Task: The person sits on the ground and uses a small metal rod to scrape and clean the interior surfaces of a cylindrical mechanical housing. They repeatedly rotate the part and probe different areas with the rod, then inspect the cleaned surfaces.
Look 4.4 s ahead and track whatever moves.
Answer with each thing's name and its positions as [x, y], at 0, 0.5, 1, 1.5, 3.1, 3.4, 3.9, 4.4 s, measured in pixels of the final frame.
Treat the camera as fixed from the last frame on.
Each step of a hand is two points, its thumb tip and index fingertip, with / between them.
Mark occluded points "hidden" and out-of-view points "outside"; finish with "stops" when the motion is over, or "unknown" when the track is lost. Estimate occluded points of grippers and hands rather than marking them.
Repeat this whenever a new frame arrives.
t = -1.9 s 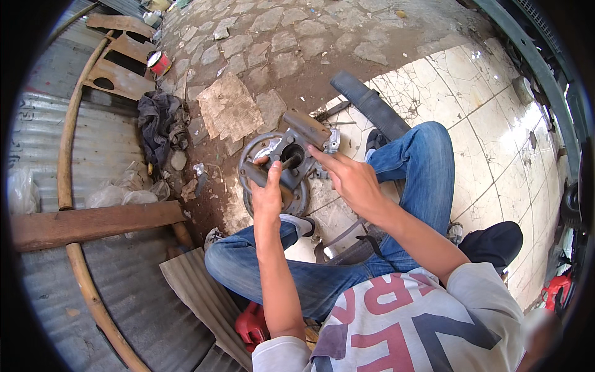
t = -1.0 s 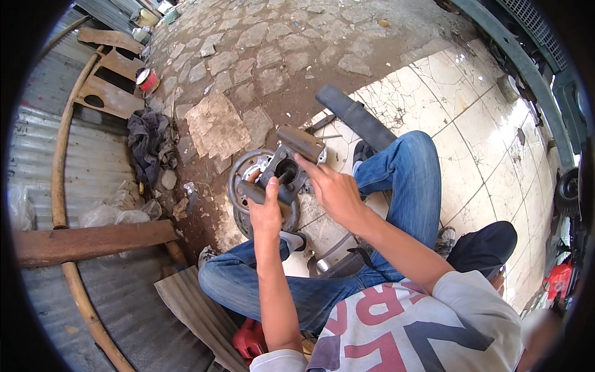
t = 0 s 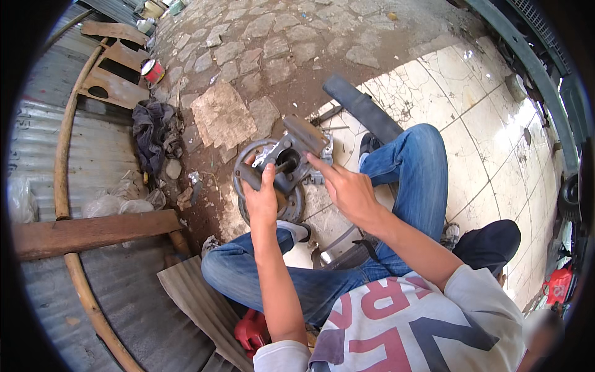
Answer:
small folded brown sandpaper: [309, 157] [305, 150] [293, 161] [293, 170] [297, 169] [296, 168] [296, 162] [292, 166]
left hand: [269, 163]/[254, 157] [263, 161]/[253, 158] [247, 169]/[258, 159] [262, 168]/[258, 165] [260, 171]/[268, 160] [259, 169]/[267, 162] [257, 174]/[266, 166] [254, 177]/[263, 169]
right hand: [325, 179]/[310, 154] [319, 174]/[306, 147] [313, 189]/[296, 166] [315, 192]/[294, 168] [310, 178]/[299, 167] [311, 179]/[299, 166] [311, 178]/[298, 163] [308, 181]/[292, 166]

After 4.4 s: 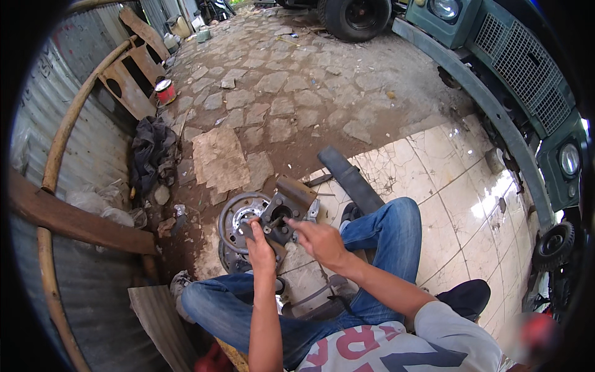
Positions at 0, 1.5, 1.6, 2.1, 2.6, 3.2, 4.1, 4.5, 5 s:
metal housing with long bent lever: [280, 214] [279, 212] [279, 214] [281, 214] [276, 214] [276, 224] [284, 214] [302, 212] [312, 207]
small folded brown sandpaper: [288, 221] [289, 220] [289, 219] [292, 218] [289, 218] [294, 225] [304, 183] [329, 187] [353, 180]
left hand: [252, 224]/[258, 219] [246, 224]/[257, 217] [245, 223]/[256, 217] [261, 220]/[258, 217] [245, 227]/[255, 220] [252, 237]/[258, 225] [248, 219]/[261, 217] [296, 215]/[264, 205] [308, 204]/[281, 192]
right hand: [299, 237]/[290, 221] [296, 241]/[288, 226] [300, 236]/[294, 219] [303, 234]/[298, 218] [301, 232]/[297, 217] [302, 236]/[296, 221] [299, 191]/[297, 192] [327, 188]/[317, 200] [347, 185]/[345, 182]

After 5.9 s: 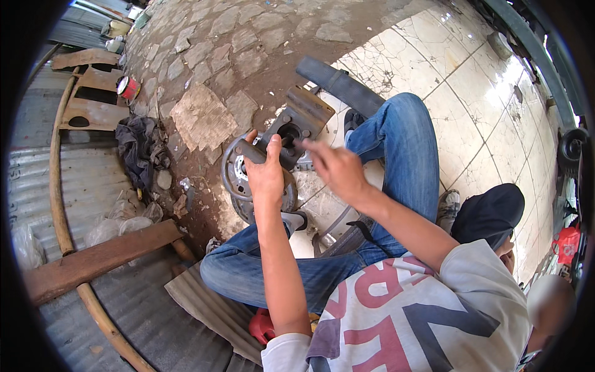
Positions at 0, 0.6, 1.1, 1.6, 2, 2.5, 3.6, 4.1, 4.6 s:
metal housing with long bent lever: [287, 135] [275, 140] [274, 139] [278, 138] [272, 139] [273, 138] [234, 148] [192, 159] [210, 182]
small folded brown sandpaper: [302, 144] [325, 162] [327, 165] [301, 159] [300, 158] [280, 160] [313, 145] [312, 154] [319, 145]
left hand: [273, 135]/[254, 133] [256, 141]/[245, 140] [256, 142]/[245, 140] [259, 142]/[248, 140] [253, 142]/[245, 140] [252, 140]/[245, 137] [213, 162]/[217, 148] [190, 174]/[190, 170] [212, 198]/[213, 188]
right hand: [312, 156]/[308, 142] [337, 158]/[315, 161] [340, 154]/[315, 160] [305, 161]/[301, 162] [299, 165]/[301, 146] [286, 172]/[285, 158] [316, 152]/[312, 140] [316, 160]/[312, 149] [322, 150]/[320, 140]

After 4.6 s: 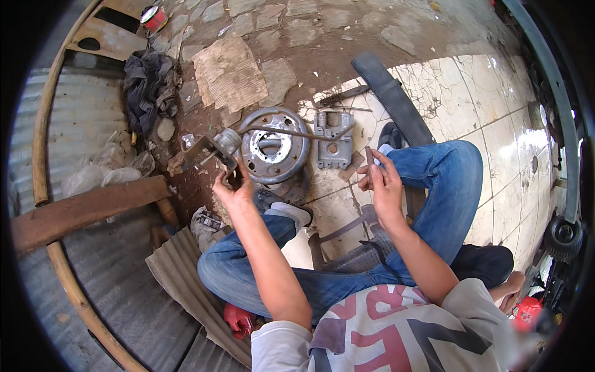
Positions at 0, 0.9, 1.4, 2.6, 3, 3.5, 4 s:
metal housing with long bent lever: [223, 151] [273, 158] [303, 172] stops
small folded brown sandpaper: [369, 157] [351, 170] [355, 154] [347, 181] [350, 180] [347, 182] [343, 180]
left hand: [221, 171]/[225, 159] [267, 167]/[281, 156] [362, 165]/[360, 144] [353, 187]/[342, 175] [344, 191]/[332, 170] [330, 184]/[313, 169] [321, 190]/[321, 175]
right hand: [372, 165]/[371, 152] [354, 177]/[353, 167] [368, 163]/[358, 150] [362, 183]/[363, 173] [370, 176]/[370, 165] [372, 181]/[363, 161] [369, 188]/[363, 172]

